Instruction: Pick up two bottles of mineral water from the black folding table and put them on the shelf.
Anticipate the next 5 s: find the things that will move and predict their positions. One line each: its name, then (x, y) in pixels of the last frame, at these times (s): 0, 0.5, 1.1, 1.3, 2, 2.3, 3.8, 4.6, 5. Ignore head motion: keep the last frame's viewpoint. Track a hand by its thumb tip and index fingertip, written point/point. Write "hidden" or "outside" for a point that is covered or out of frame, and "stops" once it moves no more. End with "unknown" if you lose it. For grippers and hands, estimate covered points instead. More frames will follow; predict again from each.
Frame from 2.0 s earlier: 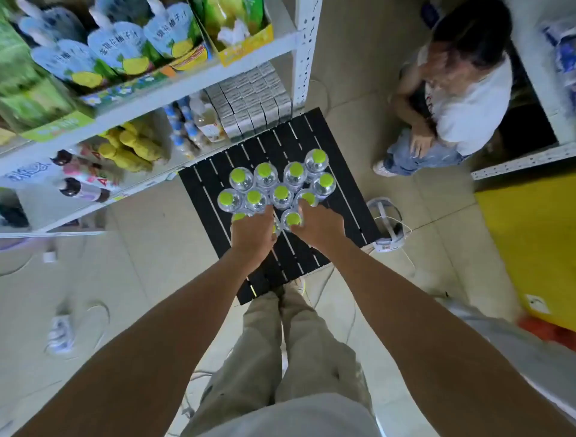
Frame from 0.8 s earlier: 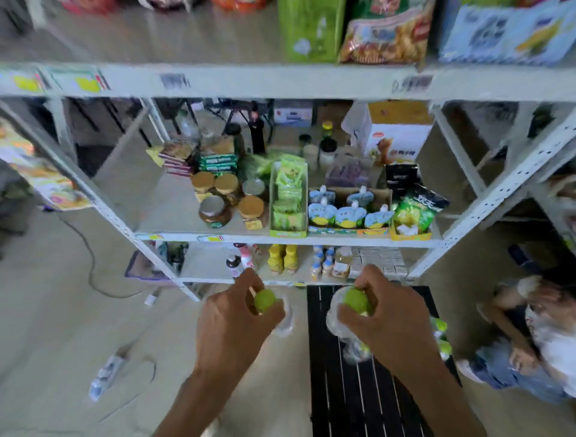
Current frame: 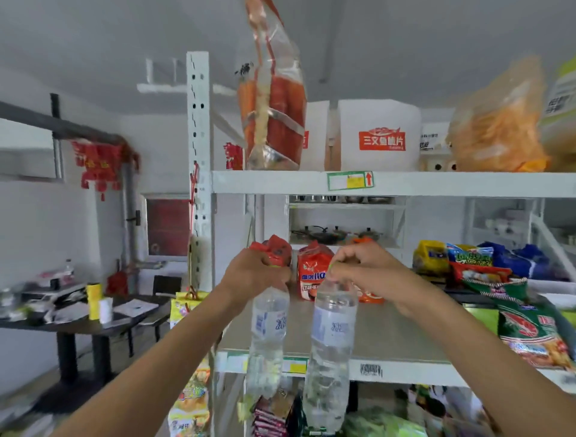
green-capped water bottle: (267, 338) (277, 289) (280, 282) (281, 282) (280, 274) stops
green-capped water bottle: (330, 351) (309, 282) (300, 278) stops
left hand: (286, 272)/(273, 277) (292, 247)/(284, 253) (287, 243)/(280, 243) (285, 243)/(278, 244) (297, 315)/(295, 310) (352, 354)/(350, 359) outside unknown
right hand: (329, 277)/(331, 281) (303, 245)/(303, 245) (293, 245)/(295, 246) (292, 245)/(294, 246) (307, 317)/(312, 316) (352, 359)/(355, 349) outside unknown

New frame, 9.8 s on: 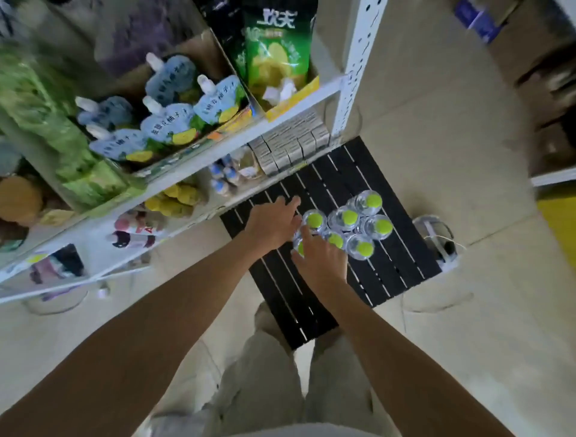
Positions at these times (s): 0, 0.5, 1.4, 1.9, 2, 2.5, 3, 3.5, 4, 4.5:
green-capped water bottle: (284, 242) (288, 237) (203, 434) outside outside hidden hidden hidden hidden hidden
green-capped water bottle: (301, 246) (306, 260) (268, 337) outside outside hidden hidden hidden hidden hidden
left hand: (298, 213)/(295, 196) (289, 250)/(273, 234) (192, 431)/outside outside unknown
right hand: (295, 250)/(304, 220) (297, 276)/(306, 256) (232, 366)/(232, 336) outside unknown

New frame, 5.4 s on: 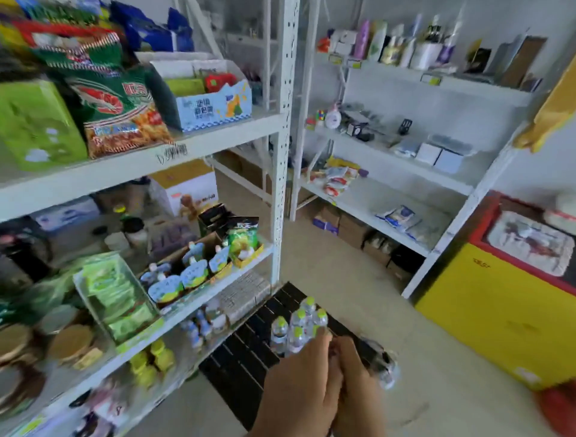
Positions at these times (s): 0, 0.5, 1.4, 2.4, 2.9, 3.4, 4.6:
green-capped water bottle: (279, 334) (279, 334) (281, 328) (314, 329) outside hidden outside
green-capped water bottle: (312, 334) (312, 334) (311, 329) (340, 336) outside hidden outside
left hand: (344, 351)/(341, 326) (341, 360)/(338, 360) (286, 323)/(278, 308) (323, 332)/(308, 317) (379, 411)/(348, 366) unknown
right hand: (324, 359)/(313, 347) (335, 371)/(331, 369) (310, 328)/(316, 318) (341, 327)/(357, 327) (404, 416)/(436, 396) unknown

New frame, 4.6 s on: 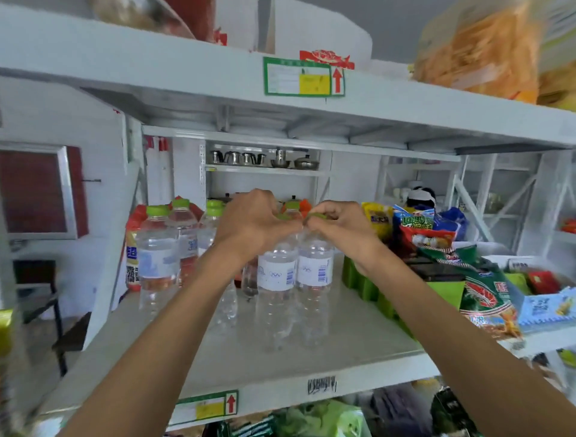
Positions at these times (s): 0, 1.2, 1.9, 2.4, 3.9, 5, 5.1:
green-capped water bottle: (276, 284) (272, 260) stops
green-capped water bottle: outside outside outside outside outside (218, 313) (198, 306)
green-capped water bottle: outside outside outside outside outside (323, 331) (294, 309)
left hand: (307, 216)/(275, 225) (284, 256)/(273, 251) outside outside outside (235, 208)/(210, 215) (219, 216)/(198, 223)
right hand: (305, 222)/(304, 221) (390, 315)/(388, 302) outside outside outside (295, 213)/(319, 225) (273, 212)/(296, 221)

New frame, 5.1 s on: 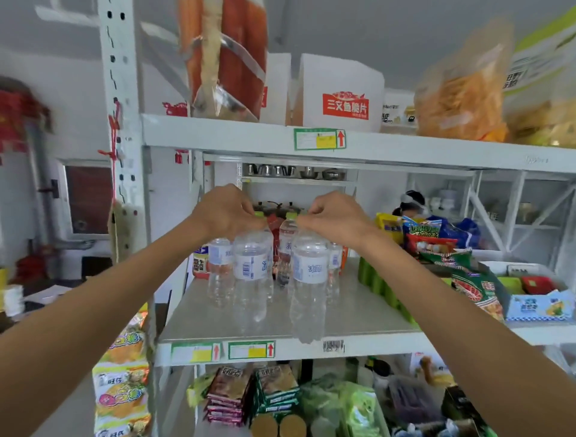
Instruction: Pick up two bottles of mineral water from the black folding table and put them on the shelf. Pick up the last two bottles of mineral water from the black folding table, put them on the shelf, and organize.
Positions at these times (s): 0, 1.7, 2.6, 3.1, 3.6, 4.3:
green-capped water bottle: (251, 278) hidden hidden hidden hidden (210, 264)
green-capped water bottle: (309, 281) hidden hidden hidden hidden (244, 267)
green-capped water bottle: outside outside outside outside outside (443, 391)
green-capped water bottle: outside outside outside outside outside (528, 415)
left hand: (264, 224)/(251, 228) outside outside outside outside (458, 335)/(442, 327)
right hand: (296, 222)/(311, 227) outside outside outside outside (525, 370)/(513, 352)

